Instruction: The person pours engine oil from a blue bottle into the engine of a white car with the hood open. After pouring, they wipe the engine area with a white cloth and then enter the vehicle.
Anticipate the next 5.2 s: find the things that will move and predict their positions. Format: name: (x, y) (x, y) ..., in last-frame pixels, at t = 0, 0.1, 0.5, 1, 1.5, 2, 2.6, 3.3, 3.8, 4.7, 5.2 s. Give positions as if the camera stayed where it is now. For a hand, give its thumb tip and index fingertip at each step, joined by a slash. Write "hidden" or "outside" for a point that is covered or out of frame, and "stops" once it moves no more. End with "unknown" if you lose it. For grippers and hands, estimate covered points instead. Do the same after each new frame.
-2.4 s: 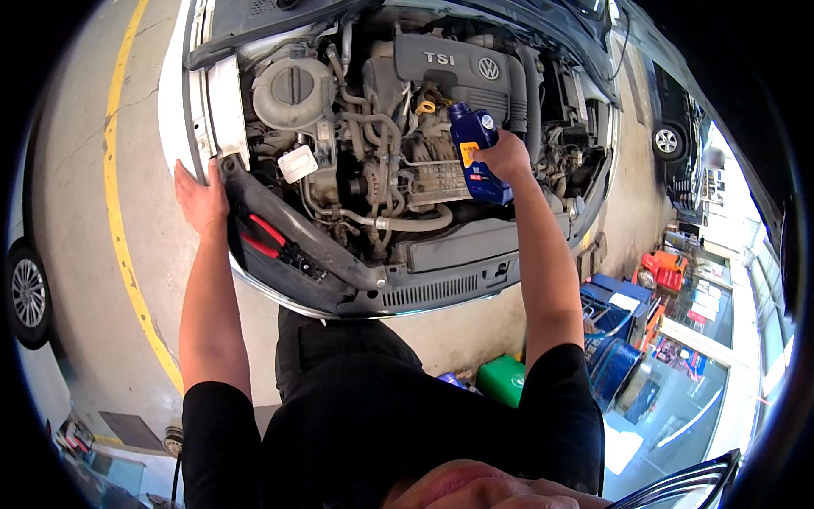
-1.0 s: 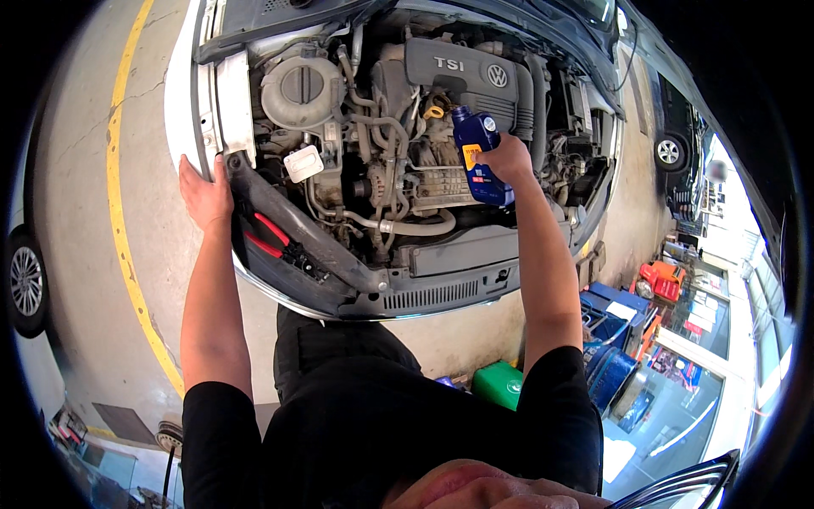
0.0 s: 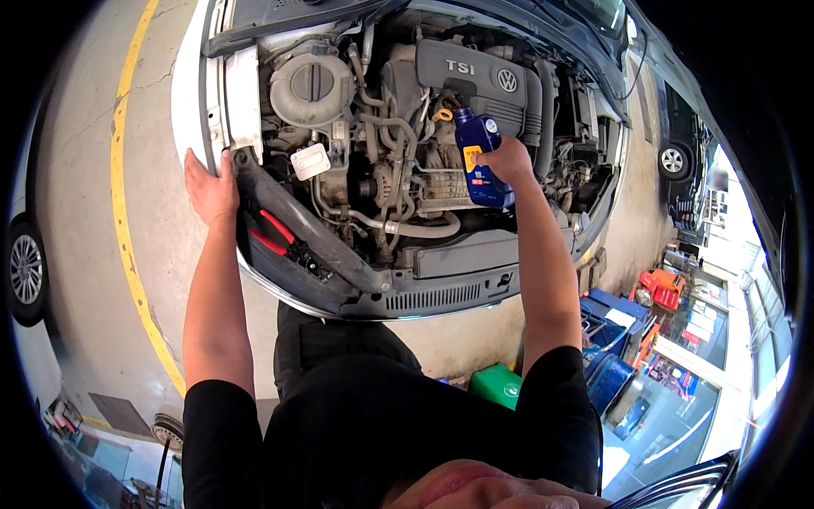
blue oil bottle: (483, 159) (483, 159) (484, 158) (483, 158) (483, 157) (484, 157) (484, 157) (484, 155) (485, 156) (488, 152) (495, 147)
right hand: (474, 160)/(493, 147) (474, 160)/(493, 147) (478, 159)/(492, 146) (474, 159)/(493, 148) (476, 159)/(493, 148) (474, 157)/(495, 147) (474, 156)/(494, 148) (476, 156)/(491, 149) (474, 155)/(493, 150) (477, 151)/(501, 143) (481, 144)/(498, 133)

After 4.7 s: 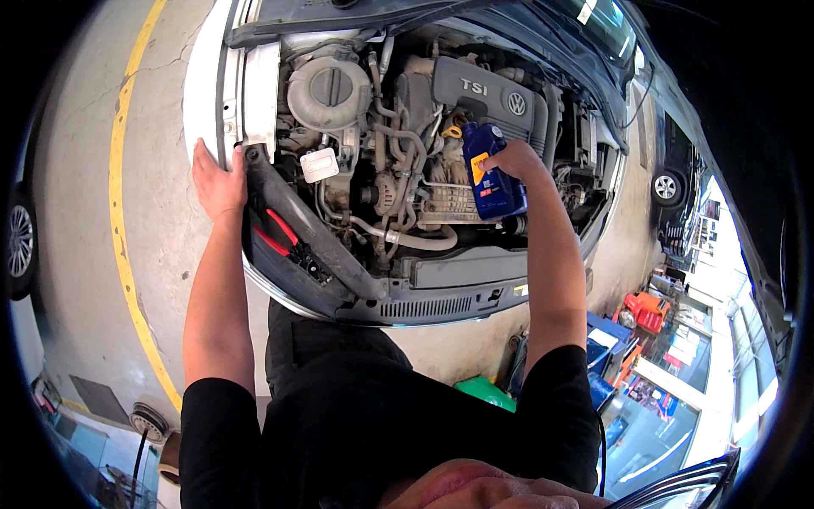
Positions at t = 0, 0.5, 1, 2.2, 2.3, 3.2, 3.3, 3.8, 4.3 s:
blue oil bottle: (492, 172) (499, 167) (495, 145) (466, 182) (464, 186) (444, 432) (442, 447) (409, 494) (416, 498)
right hand: (482, 170)/(504, 164) (487, 164)/(503, 154) (490, 144)/(498, 130) (457, 182)/(478, 183) (456, 185)/(477, 186) (435, 428)/(444, 423) (435, 443)/(441, 439) (409, 490)/(403, 491) (421, 495)/(411, 497)

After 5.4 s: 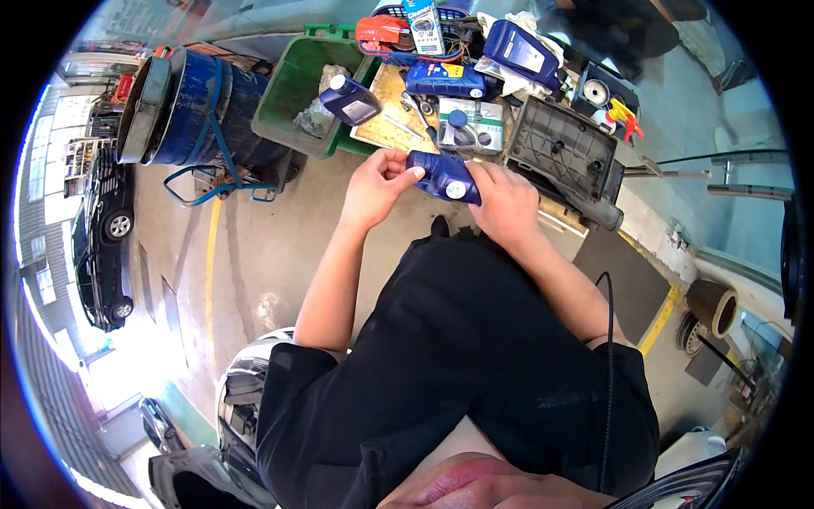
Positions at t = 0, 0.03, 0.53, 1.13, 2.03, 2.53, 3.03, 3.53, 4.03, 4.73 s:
blue oil bottle: (445, 177) (446, 177) (464, 181) (479, 168) (550, 14) (552, 34) stops
blue oil bottle: (350, 101) (350, 101) (350, 101) (350, 101) (350, 101) (353, 99) (344, 120) (362, 109) stops
blue bottle cap: (408, 160) (409, 160) (435, 168) (447, 155) outside (520, 13) stops
slim metal tool: (402, 127) (402, 127) (402, 127) (402, 127) (402, 127) (402, 127) (399, 127) (372, 101) (354, 44) (371, 77)
white foil seal: (337, 81) (337, 81) (337, 81) (337, 81) (337, 81) (348, 90) (340, 116) (367, 102) stops
left hand: (418, 170)/(407, 161) (418, 169)/(408, 162) (425, 184)/(435, 163) (447, 175)/(456, 141) (349, 112)/(324, 78) (356, 107)/(345, 95) (348, 128)/(334, 118) (368, 119)/(354, 105) stops
right hand: (476, 200)/(472, 165) (477, 199)/(472, 164) (485, 199)/(487, 167) (504, 189)/(503, 156) (560, 32)/(568, 13) (438, 105)/(438, 101) (415, 137)/(417, 131) (379, 116)/(386, 110) (328, 80)/(328, 66) (370, 94)/(380, 90)

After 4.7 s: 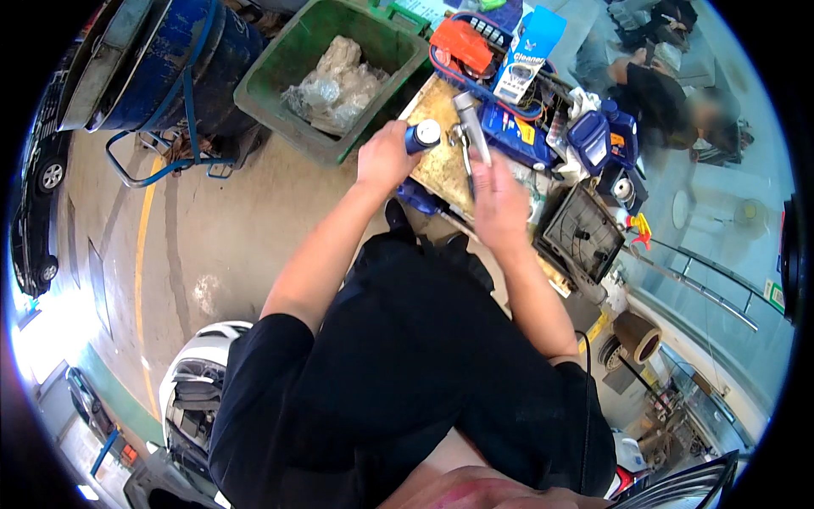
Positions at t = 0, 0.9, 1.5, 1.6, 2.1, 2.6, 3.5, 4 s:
blue oil bottle: (418, 139) (414, 143) (416, 140) (416, 139) (414, 138) (413, 139) (408, 155) (416, 151)
slim metal tool: (474, 132) hidden hidden hidden hidden hidden (471, 162) (471, 162)
left hand: (419, 155)/(405, 134) (418, 155)/(409, 132) (415, 154)/(414, 125) (414, 154)/(415, 125) (413, 153)/(414, 126) (414, 151)/(410, 127) (429, 144)/(433, 140) (433, 120)/(431, 115)
right hand: (479, 165)/(480, 155) (434, 146)/(422, 129) (434, 140)/(410, 120) (432, 139)/(410, 118) (433, 142)/(411, 105) (435, 146)/(434, 102) (405, 146)/(425, 128) (411, 147)/(429, 125)

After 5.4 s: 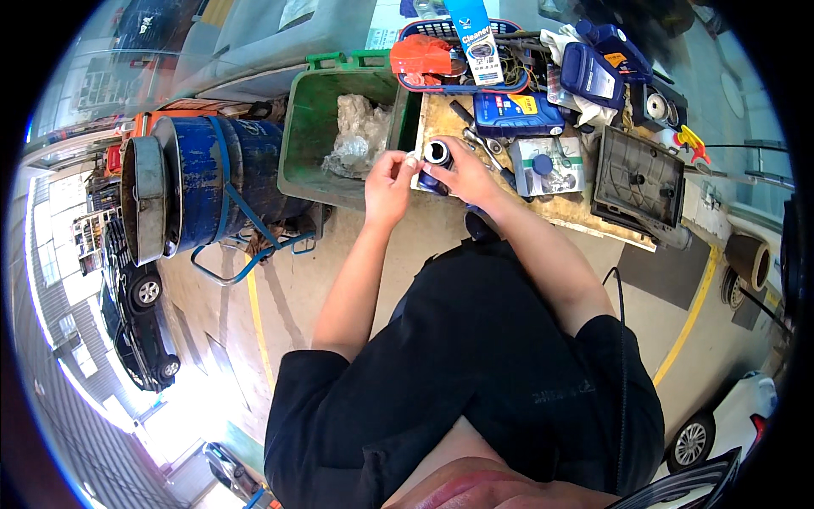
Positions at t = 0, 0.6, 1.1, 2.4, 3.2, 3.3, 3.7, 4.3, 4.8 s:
blue oil bottle: (434, 171) (432, 173) (434, 173) (431, 173) (435, 189) (431, 224) (448, 403) outside outside
white foil seal: (418, 163) (370, 109) hidden hidden hidden hidden hidden hidden hidden
left hand: (409, 161)/(411, 162) (344, 130)/(339, 128) (419, 156)/(416, 146) (421, 152)/(418, 154) (445, 202)/(425, 187) (440, 240)/(419, 217) (452, 428)/(436, 407) outside outside/(508, 507)
right hand: (429, 169)/(435, 142) (427, 173)/(433, 146) (427, 174)/(434, 147) (426, 173)/(431, 145) (459, 194)/(442, 156) (465, 220)/(440, 181) (488, 396)/(425, 385) outside outside

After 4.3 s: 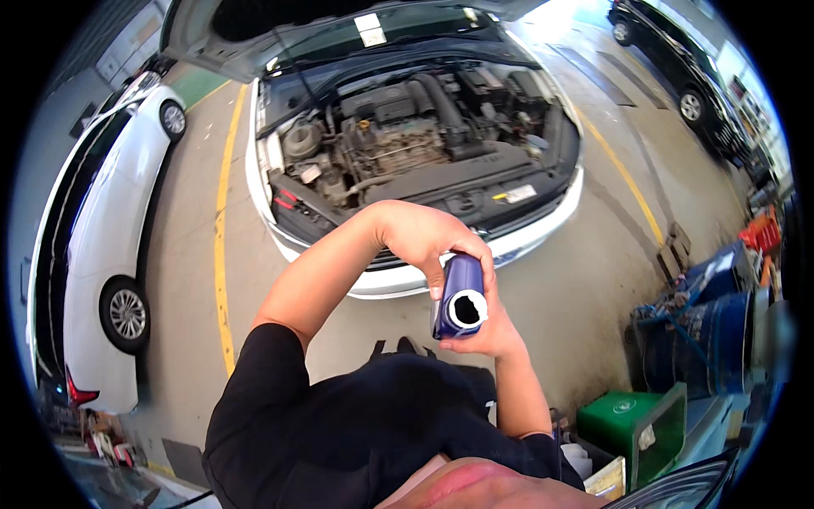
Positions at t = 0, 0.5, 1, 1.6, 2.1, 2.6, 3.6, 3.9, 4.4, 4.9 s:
blue oil bottle: (460, 296) (394, 153) (390, 119) (389, 119) (393, 120) stops
left hand: (433, 302)/(487, 288) (304, 203)/(311, 204) (251, 221)/(261, 228) (261, 178)/(251, 189) stops
right hand: (441, 348)/(476, 254) (378, 178)/(410, 130) (380, 132)/(406, 102) (381, 132)/(404, 103) (385, 134)/(405, 104) stops

